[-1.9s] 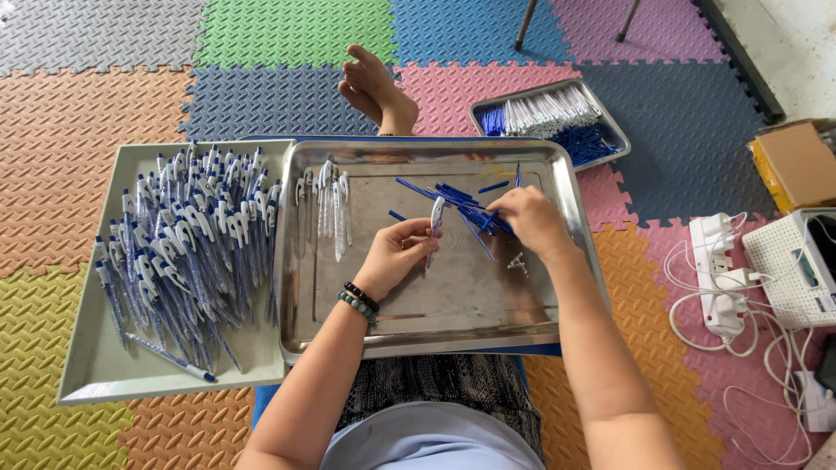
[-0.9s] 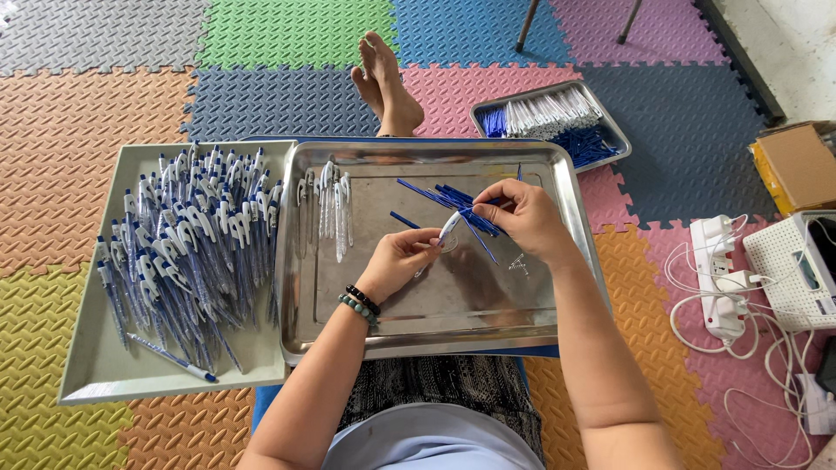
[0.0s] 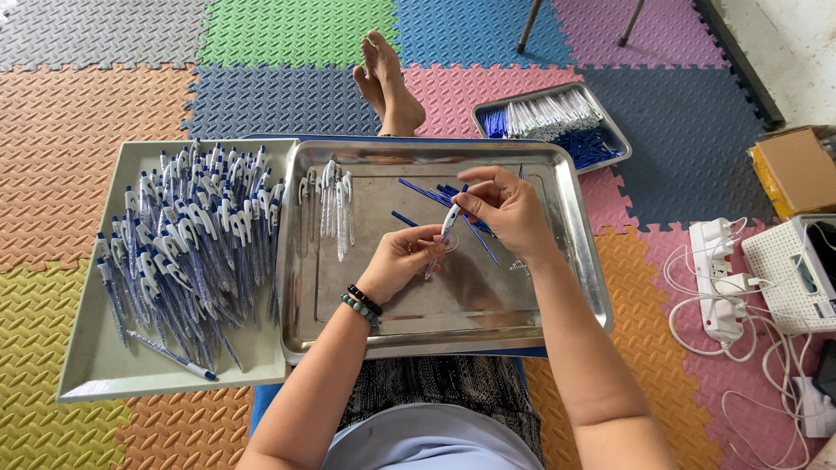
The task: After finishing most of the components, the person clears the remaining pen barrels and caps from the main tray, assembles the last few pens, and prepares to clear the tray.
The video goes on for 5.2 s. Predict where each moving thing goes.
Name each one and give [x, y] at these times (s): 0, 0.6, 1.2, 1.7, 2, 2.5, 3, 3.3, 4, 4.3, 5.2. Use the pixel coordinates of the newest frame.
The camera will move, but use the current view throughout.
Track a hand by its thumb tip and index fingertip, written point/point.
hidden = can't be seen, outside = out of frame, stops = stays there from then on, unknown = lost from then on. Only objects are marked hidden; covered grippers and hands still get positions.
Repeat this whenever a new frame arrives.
clear pen barrel with white grip: [441, 238] [441, 238] [376, 204] [127, 298] hidden hidden hidden hidden hidden hidden hidden
clear pen barrel with white grip: hidden hidden hidden hidden hidden hidden [337, 230] [394, 220] [433, 244] [434, 244] [424, 236]
left hand: [446, 246]/[447, 229] [445, 244]/[445, 227] [379, 218]/[373, 189] [141, 301]/[118, 290] [176, 246]/[151, 235] [351, 232]/[336, 222] [341, 246]/[326, 218] [395, 243]/[399, 217] [431, 263]/[438, 235] [431, 262]/[436, 235] [425, 253]/[427, 224]
right hand: [456, 197]/[458, 176] [456, 195]/[457, 195] [478, 200]/[478, 194] [510, 225]/[509, 221] [515, 263]/[514, 261] [510, 245]/[512, 243] [500, 235]/[503, 230] [488, 213]/[494, 208] [457, 204]/[464, 200] [451, 211]/[458, 206] [465, 224]/[467, 221]

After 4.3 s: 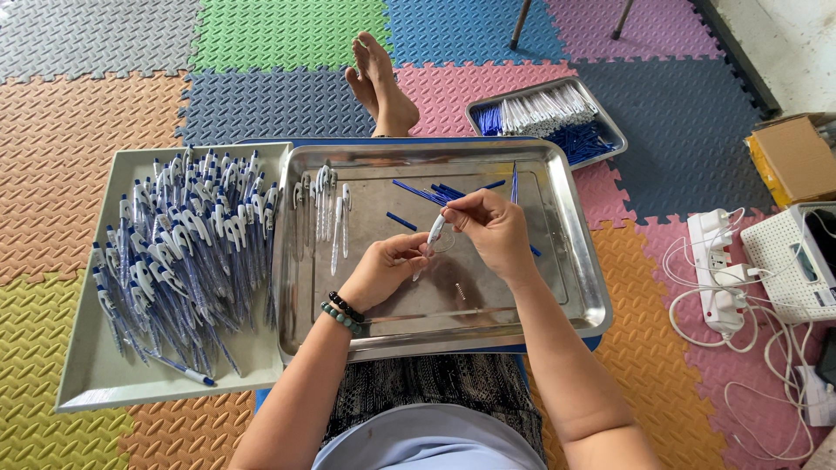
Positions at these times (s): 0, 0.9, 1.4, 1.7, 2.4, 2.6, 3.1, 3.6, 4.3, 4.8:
clear pen barrel with white grip: [430, 244] [419, 236] [427, 244] [428, 241] [364, 200] [362, 202] [392, 215] [415, 233] [419, 235] [422, 237]
thin blue ink refill: hidden hidden [462, 178] [447, 187] hidden hidden hidden hidden hidden hidden
blue pen plunger cap: [401, 222] [401, 222] [401, 222] [401, 222] [401, 222] [399, 219] [422, 208] [439, 182] [432, 189] [437, 189]
left hand: [428, 262]/[432, 235] [422, 254]/[423, 225] [426, 261]/[429, 234] [426, 260]/[429, 232] [378, 220]/[367, 187] [372, 218]/[361, 189] [400, 234]/[391, 203] [418, 249]/[416, 221] [419, 253]/[421, 225] [421, 257]/[423, 228]
right hand: [445, 210]/[452, 206] [461, 223]/[463, 220] [466, 174]/[483, 151] [447, 192]/[460, 165] [416, 210]/[412, 205] [403, 221]/[402, 211] [418, 211]/[418, 202] [435, 171]/[441, 167] [430, 182]/[435, 167] [435, 183]/[441, 173]

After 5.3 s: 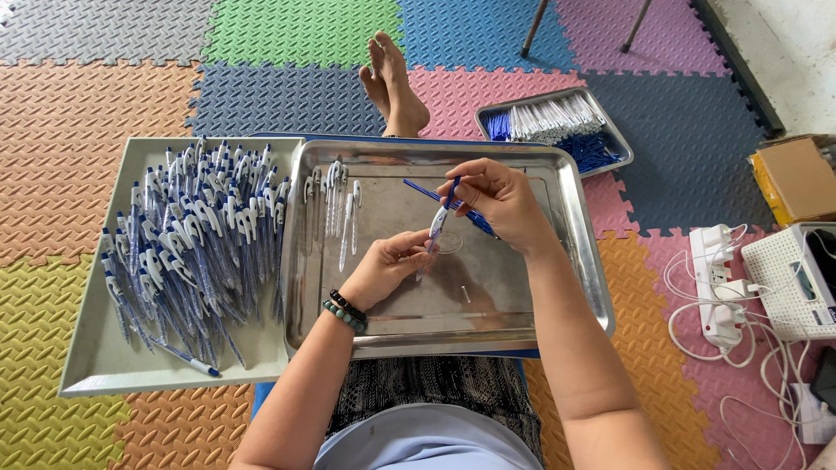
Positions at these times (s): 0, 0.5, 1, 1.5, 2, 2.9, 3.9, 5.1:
clear pen barrel with white grip: [431, 242] [432, 236] [430, 236] [428, 234] [429, 235] [129, 281] hidden hidden
clear pen barrel with white grip: [346, 232] [346, 232] [346, 232] [346, 232] [346, 232] [346, 232] [340, 235] [425, 265]
small metal spring: [465, 294] [465, 294] [465, 294] [465, 294] [465, 294] hidden [471, 276] [443, 228]
left hand: [429, 258]/[434, 230] [431, 257]/[435, 226] [428, 253]/[432, 225] [425, 255]/[429, 227] [428, 254]/[431, 226] [145, 291]/[115, 272] [337, 249]/[331, 236] [419, 278]/[425, 258]
right hand: [452, 186]/[446, 175] [447, 188]/[450, 179] [443, 186]/[445, 185] [440, 197]/[443, 200] [447, 198]/[445, 198] [469, 294]/[468, 282] [470, 277]/[471, 271] [445, 226]/[449, 221]

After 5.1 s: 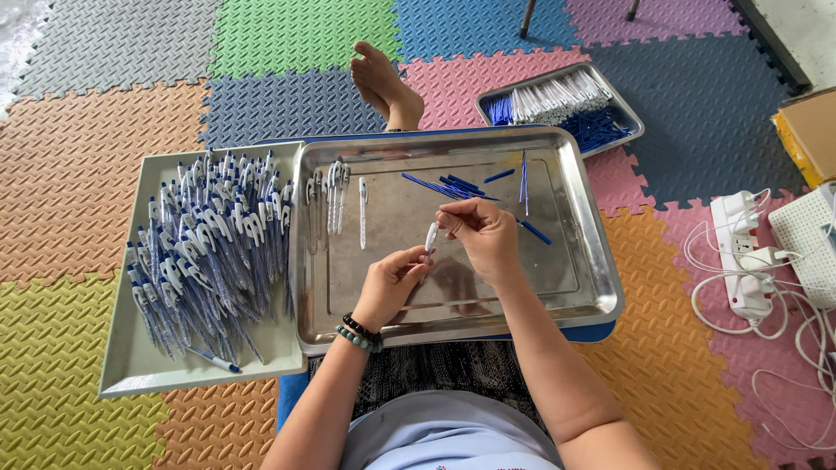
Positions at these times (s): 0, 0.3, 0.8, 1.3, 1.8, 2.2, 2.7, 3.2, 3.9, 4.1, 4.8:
thin blue ink refill: [524, 179] [524, 179] [524, 177] [511, 179] [489, 169] [449, 191] hidden hidden hidden hidden hidden
blue pen plunger cap: [537, 232] [537, 232] [537, 232] [537, 232] [537, 232] [537, 232] [537, 232] [532, 231] [440, 204] stops
right hand: [440, 214]/[445, 209] [437, 222]/[436, 220] [523, 184]/[531, 178] [518, 189]/[518, 181] [488, 173]/[488, 158] [453, 183]/[456, 170] [446, 214]/[442, 193] [535, 238]/[537, 235] [440, 206]/[448, 177] [437, 213]/[446, 188] [437, 209]/[451, 191]

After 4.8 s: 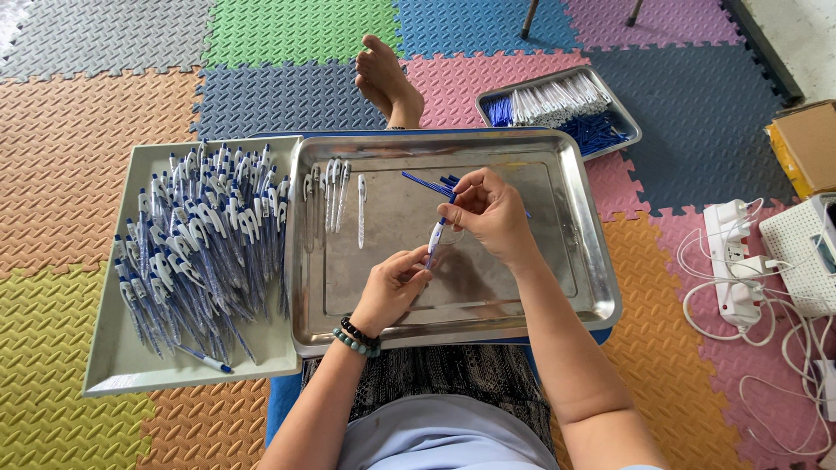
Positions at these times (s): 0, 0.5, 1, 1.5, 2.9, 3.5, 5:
clear pen barrel with white grip: [361, 211] [361, 211] [361, 211] [361, 211] [361, 211] [361, 211] [437, 243]
left hand: [425, 275]/[428, 245] [426, 274]/[428, 246] [427, 273]/[430, 244] [426, 272]/[429, 243] [254, 256]/[222, 225] [241, 244]/[217, 226] [430, 259]/[437, 240]
right hand: [440, 209]/[454, 192] [439, 207]/[447, 192] [436, 208]/[435, 194] [433, 211]/[431, 205] [509, 215]/[511, 212] [519, 224]/[513, 214] [458, 210]/[464, 203]

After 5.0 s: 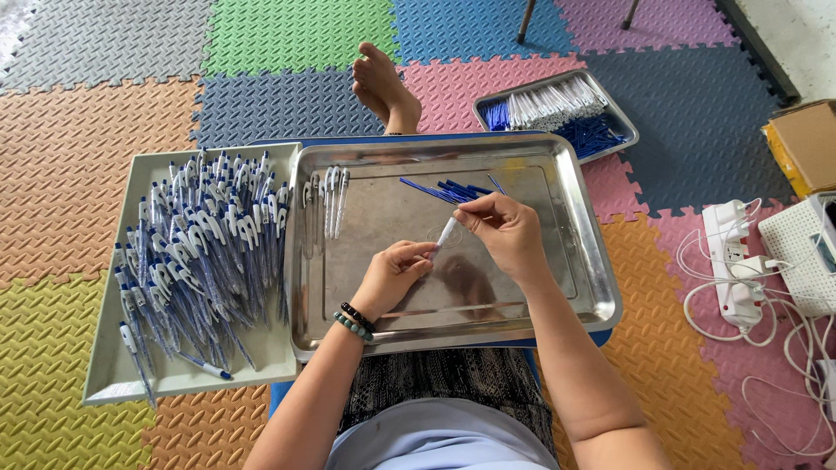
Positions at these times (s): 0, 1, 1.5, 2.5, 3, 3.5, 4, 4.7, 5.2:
clear pen barrel with white grip: [436, 247] [419, 238] [427, 252] [429, 244] [431, 246] [432, 245] [432, 246] [432, 242] [429, 239]
thin blue ink refill: [498, 187] [514, 183] [471, 212] hidden hidden hidden hidden hidden hidden
blue pen plunger cap: hidden hidden hidden [485, 217] [472, 194] [455, 198] [454, 198] [445, 199] [441, 199]
right hand: [456, 214]/[463, 207] [524, 184]/[529, 180] [502, 183]/[500, 177] [486, 216]/[484, 212] [467, 196]/[476, 171] [453, 190]/[466, 178] [448, 190]/[464, 179] [441, 192]/[451, 181] [436, 195]/[443, 194]

